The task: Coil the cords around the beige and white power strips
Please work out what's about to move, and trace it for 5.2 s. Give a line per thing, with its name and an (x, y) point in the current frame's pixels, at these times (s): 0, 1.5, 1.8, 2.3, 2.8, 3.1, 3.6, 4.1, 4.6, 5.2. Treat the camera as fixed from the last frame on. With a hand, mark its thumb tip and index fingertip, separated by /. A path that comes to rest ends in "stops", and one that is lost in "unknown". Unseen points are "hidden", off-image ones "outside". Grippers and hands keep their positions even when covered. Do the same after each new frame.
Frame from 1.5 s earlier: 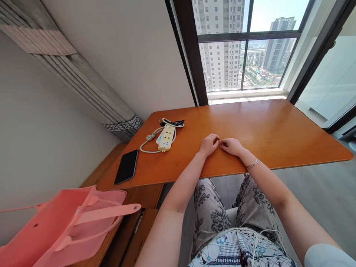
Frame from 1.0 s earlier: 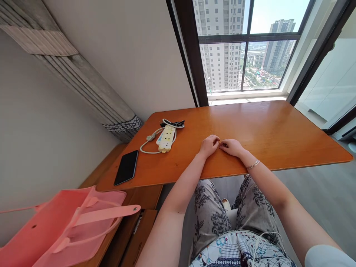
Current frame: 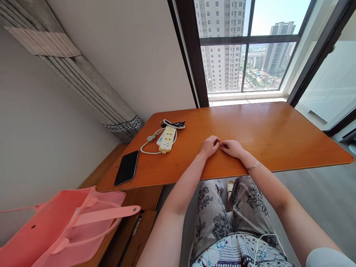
left hand: (218, 142)/(220, 143) (218, 142)/(220, 143) (217, 143)/(220, 143) (217, 142)/(220, 143) (217, 143)/(220, 143) (217, 143)/(220, 143) (217, 143)/(220, 143) (217, 143)/(220, 143) (198, 134)/(196, 126) unknown

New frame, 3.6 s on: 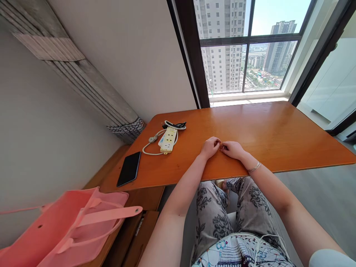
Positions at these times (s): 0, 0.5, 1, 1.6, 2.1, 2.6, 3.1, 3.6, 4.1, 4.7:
beige power strip with black cord: (169, 139) (169, 139) (169, 139) hidden hidden (212, 140) (212, 143) (212, 145) stops
white power strip with white cord: (161, 141) (161, 141) (161, 141) hidden hidden hidden hidden hidden (209, 140) (210, 141)
left hand: (218, 143)/(221, 143) (218, 143)/(221, 143) (199, 135)/(197, 126) unknown
right hand: (222, 149)/(221, 149) (222, 149)/(221, 149) (221, 149)/(221, 149) (221, 149)/(220, 149) (221, 148)/(220, 147) (241, 127)/(232, 129) (237, 127)/(234, 130) (232, 131)/(235, 132) (236, 135)/(239, 133) (237, 133)/(238, 130)

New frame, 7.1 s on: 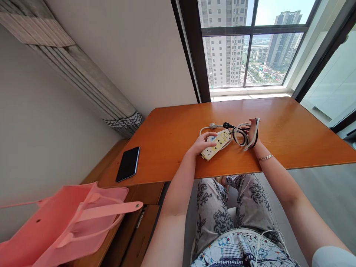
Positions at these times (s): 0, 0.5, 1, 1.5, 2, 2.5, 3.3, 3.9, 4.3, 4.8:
beige power strip with black cord: (216, 145) (207, 134) (196, 129) (192, 127) (202, 130) (206, 132) (211, 137) (201, 132) (204, 132) (208, 136)
white power strip with white cord: (211, 139) (202, 133) (201, 120) (199, 116) (211, 118) (215, 119) (220, 122) (208, 119) (212, 122) (218, 126)
left hand: (217, 145)/(217, 136) (207, 133)/(202, 130) (193, 128)/(188, 130) (188, 127)/(193, 123) (199, 130)/(199, 126) (203, 132)/(200, 129) (211, 137)/(208, 128) (201, 132)/(199, 124) (202, 132)/(199, 126) (207, 136)/(205, 128)
right hand: (254, 118)/(248, 120) (265, 115)/(262, 118) (247, 119)/(248, 118) (235, 126)/(237, 122) (214, 155)/(212, 143) (213, 154)/(211, 148) unknown

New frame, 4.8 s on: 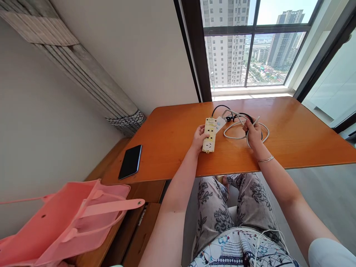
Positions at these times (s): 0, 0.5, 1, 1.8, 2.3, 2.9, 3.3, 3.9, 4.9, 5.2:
beige power strip with black cord: (210, 135) (211, 136) (209, 136) (211, 138) (200, 131) (192, 130) (196, 131) stops
white power strip with white cord: (219, 125) (221, 127) (219, 126) (220, 130) (203, 121) (194, 122) (200, 126) stops
left hand: (209, 135)/(206, 127) (211, 137)/(210, 128) (209, 135)/(209, 127) (211, 137)/(211, 130) (198, 129)/(195, 126) (190, 128)/(189, 127) (194, 130)/(190, 127) (195, 131)/(190, 128) (197, 130)/(190, 127) (198, 130)/(191, 126)
right hand: (247, 118)/(246, 116) (269, 112)/(265, 109) (263, 113)/(260, 110) (256, 123)/(254, 124) (253, 133)/(253, 131) (267, 116)/(269, 113) (262, 127)/(265, 125) (266, 111)/(261, 112) (266, 76)/(264, 78) (263, 93)/(265, 94)

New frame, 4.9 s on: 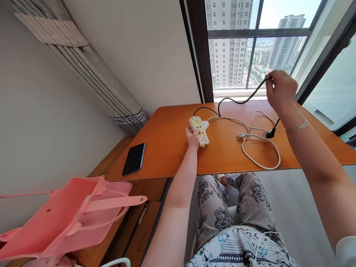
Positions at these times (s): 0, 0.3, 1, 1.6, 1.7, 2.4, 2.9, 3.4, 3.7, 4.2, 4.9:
beige power strip with black cord: (199, 131) (200, 131) (215, 138) (220, 144) (223, 144) (215, 148) (193, 140) (197, 146) (212, 146) (207, 146) (223, 150)
left hand: (199, 130)/(192, 127) (200, 130)/(193, 126) (217, 141)/(209, 128) (224, 149)/(217, 134) (226, 149)/(221, 132) (188, 97)/(192, 113) (148, 105)/(151, 112) (169, 102)/(172, 116) (188, 100)/(191, 117) (198, 105)/(200, 118) (223, 112)/(228, 126)
right hand: (267, 79)/(264, 81) (264, 96)/(266, 96) (242, 129)/(239, 110) (239, 117)/(241, 121) (240, 106)/(239, 111) (254, 113)/(252, 114) (312, 95)/(310, 96) (277, 139)/(271, 129) (238, 140)/(232, 128) (239, 132)/(238, 126) (232, 121)/(225, 119)

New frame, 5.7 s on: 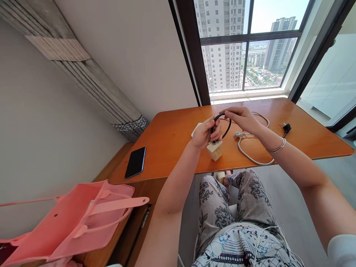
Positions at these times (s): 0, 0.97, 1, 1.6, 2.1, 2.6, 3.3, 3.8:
left hand: (216, 117)/(214, 124) (199, 111)/(200, 126) (199, 111)/(200, 126) (187, 109)/(197, 120) (191, 107)/(197, 121) (215, 112)/(218, 120) (212, 114)/(212, 127) (205, 110)/(209, 122)
right hand: (223, 112)/(221, 117) (226, 122)/(225, 126) (224, 123)/(224, 127) (238, 138)/(236, 128) (235, 142)/(228, 139) (219, 127)/(211, 124) (225, 117)/(222, 124) (224, 123)/(220, 119)

